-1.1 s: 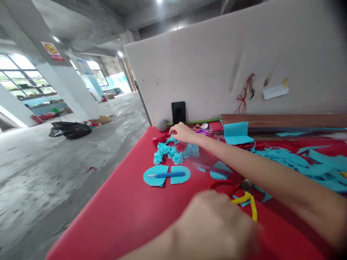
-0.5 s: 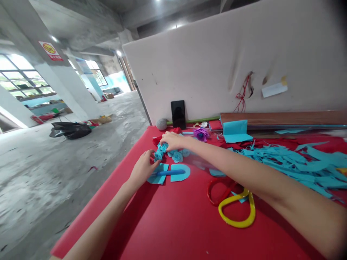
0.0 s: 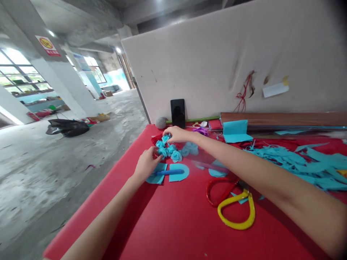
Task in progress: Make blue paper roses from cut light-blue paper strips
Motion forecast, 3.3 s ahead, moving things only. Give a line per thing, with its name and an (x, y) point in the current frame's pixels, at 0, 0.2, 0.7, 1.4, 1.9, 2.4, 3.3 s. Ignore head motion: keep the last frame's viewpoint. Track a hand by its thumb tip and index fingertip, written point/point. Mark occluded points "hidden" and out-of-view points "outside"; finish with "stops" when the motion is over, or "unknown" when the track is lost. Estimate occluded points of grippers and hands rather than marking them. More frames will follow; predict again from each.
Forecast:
blue paper rose: (165, 139) (165, 140) (163, 140) (160, 142) (156, 146) stops
left hand: (161, 153)/(159, 149) (162, 152)/(160, 148) (162, 150)/(160, 146) (161, 150)/(158, 147) (160, 150)/(158, 147) (157, 149)/(154, 147) (154, 147)/(149, 143)

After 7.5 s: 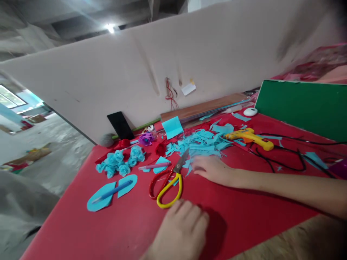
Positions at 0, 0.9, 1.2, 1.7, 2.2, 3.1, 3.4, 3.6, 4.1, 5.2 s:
red and yellow scissors: (173, 178) (173, 177) (173, 176) (174, 175) (177, 172) (197, 149) (193, 149) stops
thin metal wire: hidden hidden hidden hidden (211, 178) (213, 179) (215, 189) (213, 192) (199, 193) (172, 219)
left hand: (204, 222)/(206, 221) (171, 201)/(174, 199) (172, 200)/(175, 198) (176, 197)/(178, 197) (162, 168)/(162, 179) (207, 167)/(206, 160) (207, 189)/(207, 186) (206, 191)/(204, 188) (182, 193)/(188, 195) (173, 196)/(177, 203)
right hand: (194, 173)/(192, 168) (204, 172)/(200, 166) (201, 175)/(201, 173) (213, 172)/(214, 175) (222, 179)/(224, 179) (223, 182)/(225, 182) (230, 188)/(232, 194) (229, 193)/(232, 196) (211, 190)/(213, 200) (160, 165)/(162, 163)

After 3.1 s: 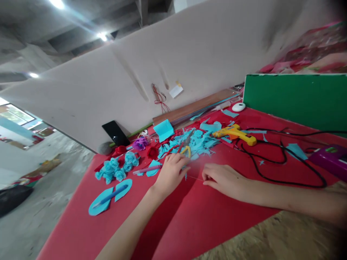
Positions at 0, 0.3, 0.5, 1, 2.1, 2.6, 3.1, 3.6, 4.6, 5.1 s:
thin metal wire: (196, 178) (197, 188) (195, 191) (178, 194) (153, 219) (151, 221) (145, 206) (145, 197) (144, 162) (144, 162)
left hand: (190, 168)/(189, 161) (189, 189)/(189, 186) (189, 190)/(188, 188) (162, 195)/(167, 196) (154, 198)/(159, 204) (150, 194)/(157, 202) (138, 193)/(146, 193) (141, 221)/(154, 207) (137, 177)/(137, 174) (138, 175)/(137, 172)
right hand: (205, 181)/(207, 180) (211, 186)/(213, 191) (210, 191)/(212, 193) (190, 190)/(193, 198) (148, 170)/(151, 167) (134, 176)/(135, 172) (134, 171)/(137, 175) (138, 183)/(139, 192) (150, 174)/(150, 169) (152, 173)/(152, 169)

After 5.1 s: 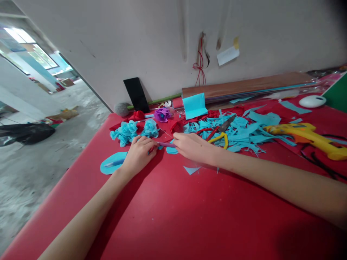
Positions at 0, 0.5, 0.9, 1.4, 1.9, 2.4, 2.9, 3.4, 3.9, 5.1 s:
thin metal wire: (170, 135) (170, 135) (170, 135) (171, 135) (170, 135) (167, 126) (194, 144) (310, 218) (325, 222) hidden
light-blue paper petal: hidden hidden hidden hidden (151, 140) (148, 132) (172, 117) (216, 129) (211, 133) (235, 154)
left hand: (158, 148)/(157, 144) (160, 147)/(158, 142) (160, 146)/(158, 142) (158, 146)/(156, 146) (149, 136)/(150, 135) (146, 131)/(148, 131) (169, 116)/(172, 119) (194, 136)/(221, 132) (197, 135)/(212, 145) (226, 161)/(251, 150)
right hand: (176, 151)/(177, 146) (179, 152)/(178, 147) (178, 152)/(177, 146) (178, 153)/(177, 147) (177, 150)/(176, 145) (173, 133)/(167, 138) (207, 151)/(201, 141) (256, 165)/(266, 160) (239, 154)/(241, 164) (242, 167)/(265, 181)

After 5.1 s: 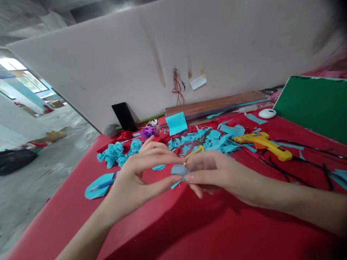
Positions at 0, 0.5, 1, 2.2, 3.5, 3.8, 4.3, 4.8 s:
light-blue paper petal: (179, 170) (178, 167) (180, 166) (181, 168) (180, 175) (181, 172) (178, 167) (178, 182)
left hand: (177, 176)/(187, 167) (173, 171)/(180, 168) (172, 165)/(178, 168) (179, 165)/(181, 171) (179, 176)/(182, 178) (176, 170)/(178, 173) (181, 168)/(180, 173) (172, 181)/(183, 183)
right hand: (183, 180)/(196, 188) (180, 175)/(184, 178) (187, 169)/(186, 173) (184, 167)/(186, 173) (187, 177)/(191, 182) (190, 176)/(189, 182) (192, 173)/(187, 179) (191, 178)/(189, 184)

